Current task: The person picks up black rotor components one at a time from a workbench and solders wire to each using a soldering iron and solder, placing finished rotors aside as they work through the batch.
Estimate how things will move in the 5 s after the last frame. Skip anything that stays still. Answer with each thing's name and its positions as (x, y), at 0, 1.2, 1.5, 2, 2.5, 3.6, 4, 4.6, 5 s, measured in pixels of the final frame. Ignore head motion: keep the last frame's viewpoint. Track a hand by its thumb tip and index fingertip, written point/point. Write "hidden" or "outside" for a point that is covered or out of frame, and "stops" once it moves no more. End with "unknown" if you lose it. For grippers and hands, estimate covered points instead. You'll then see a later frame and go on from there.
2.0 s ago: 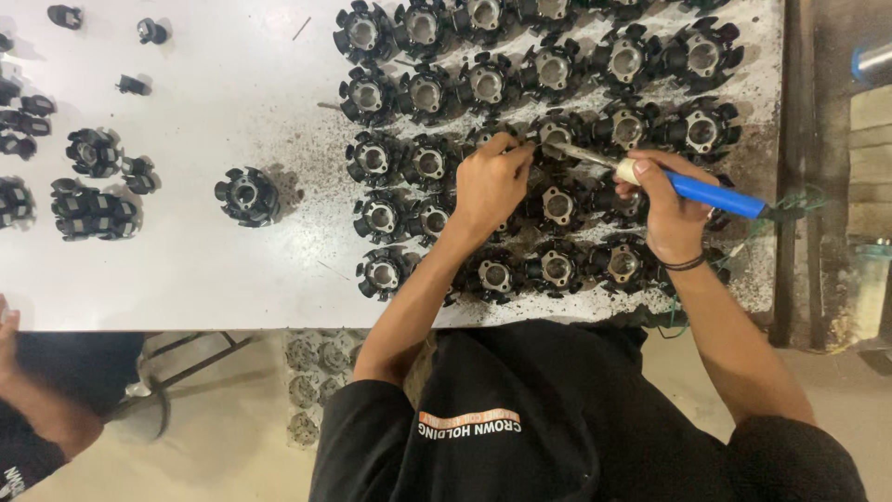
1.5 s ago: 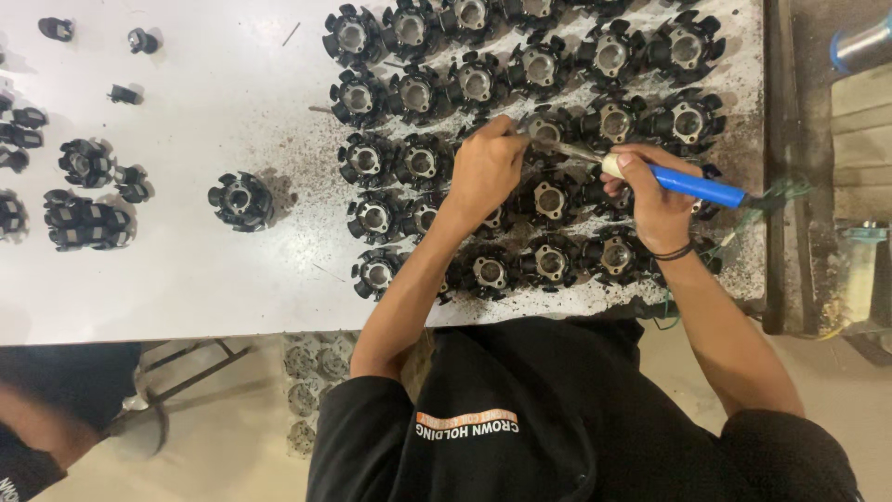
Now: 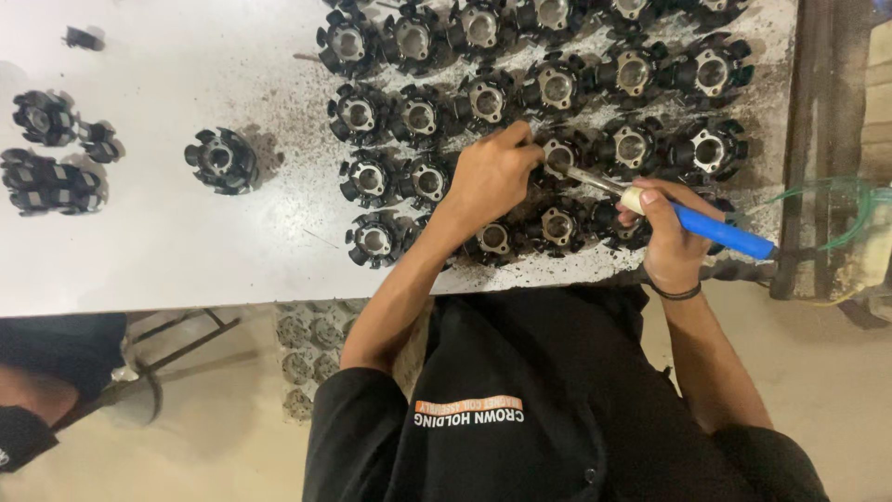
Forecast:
blue-handled soldering iron: (663, 211) (654, 222) (737, 231) (657, 299) (654, 301) (740, 309) (699, 323) stops
left hand: (526, 164)/(538, 157) (530, 162)/(533, 160) (506, 164)/(514, 157) (521, 249)/(531, 234) (526, 255)/(537, 238) (516, 235)/(536, 214) (569, 246)/(592, 227) (581, 243)/(595, 229) (575, 242)/(594, 229)
right hand: (650, 193)/(637, 184) (640, 204)/(631, 194) (712, 216)/(694, 204) (648, 284)/(636, 273) (642, 282)/(631, 272) (736, 291)/(720, 283) (695, 307)/(681, 301) (698, 303)/(685, 297) (699, 306)/(688, 297)

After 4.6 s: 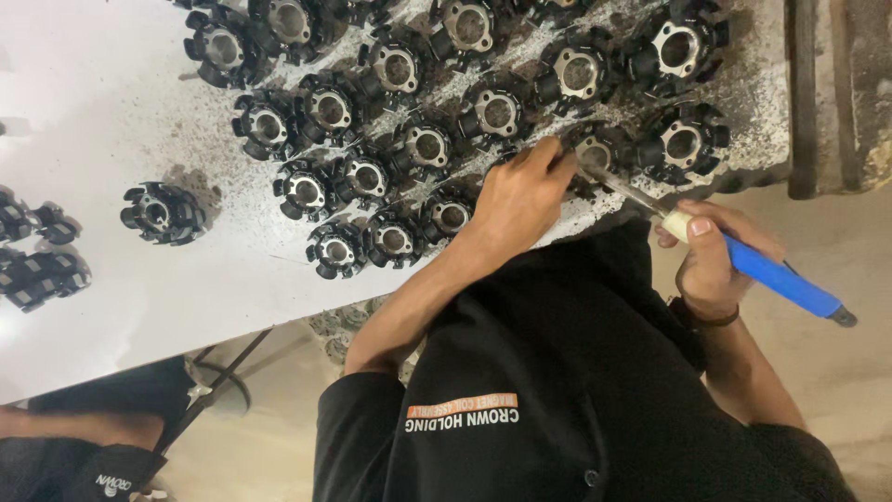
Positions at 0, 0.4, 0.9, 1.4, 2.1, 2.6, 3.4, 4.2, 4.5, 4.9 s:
blue-handled soldering iron: (708, 241) (710, 243) (718, 251) (717, 145) (721, 132) (719, 130) (696, 37) (703, 20) stops
thin silver solder wire: hidden hidden hidden hidden hidden hidden (426, 230) (438, 221) (443, 217) (444, 217)
left hand: (558, 184)/(570, 165) (553, 184)/(569, 165) (561, 181)/(574, 158) (532, 102)/(554, 66) (547, 105)/(555, 90) (545, 101)/(553, 83) outside outside outside outside
right hand: (703, 222)/(689, 214) (706, 223)/(694, 213) (707, 226)/(699, 209) (702, 124)/(690, 116) (701, 115)/(685, 112) (706, 116)/(690, 111) (683, 9)/outside outside outside outside

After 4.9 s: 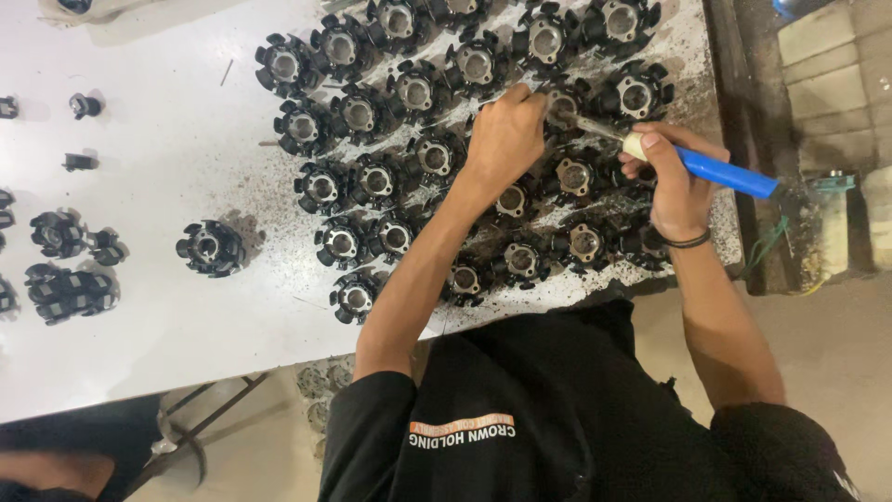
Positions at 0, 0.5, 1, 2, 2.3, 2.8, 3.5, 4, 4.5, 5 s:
blue-handled soldering iron: (668, 155) (648, 79) (639, 81) (624, 87) (687, 17) (612, 3) (612, 1) (611, 0) outside (675, 12)
thin silver solder wire: (453, 286) (433, 224) (440, 198) (441, 184) (448, 192) (419, 180) (425, 175) (430, 167) (442, 150) (449, 155)
left hand: (537, 113)/(540, 108) outside (513, 39)/(523, 34) (514, 35)/(518, 34) outside outside outside outside outside outside
right hand: (658, 133)/(642, 129) (634, 53)/(624, 47) (625, 59)/(614, 55) (608, 66)/(599, 59) outside outside outside outside outside outside

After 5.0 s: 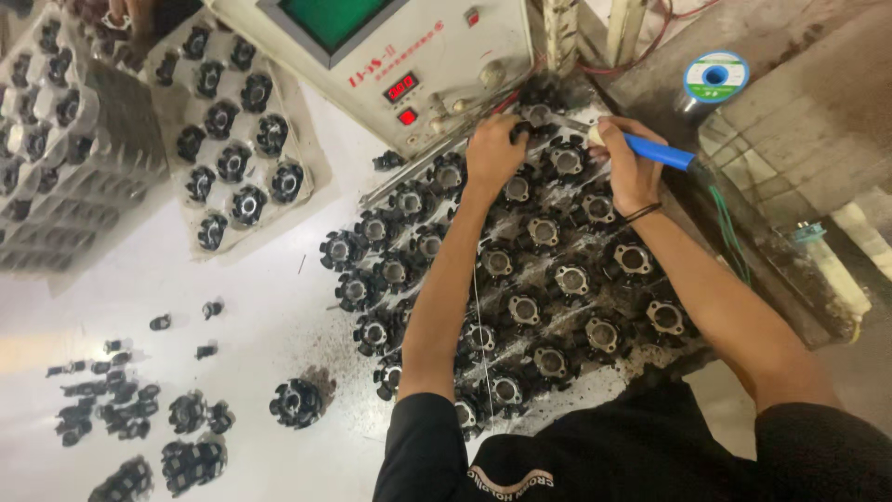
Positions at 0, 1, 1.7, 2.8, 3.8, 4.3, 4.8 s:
blue-handled soldering iron: (617, 141) (619, 144) (622, 139) (665, 164) (674, 185) (675, 180) (715, 228)
thin silver solder wire: (475, 286) (484, 283) (490, 272) (498, 294) (516, 309) (516, 318) (511, 359)
left hand: (528, 127)/(520, 107) (519, 123)/(525, 119) (523, 120)/(527, 116) (538, 152)/(535, 147) (555, 166)/(560, 158) (554, 163)/(559, 160) (580, 208)/(575, 196)
right hand: (608, 125)/(600, 123) (602, 129)/(594, 129) (607, 125)/(599, 125) (646, 147)/(636, 143) (659, 168)/(649, 167) (659, 165)/(650, 163) (700, 205)/(690, 198)

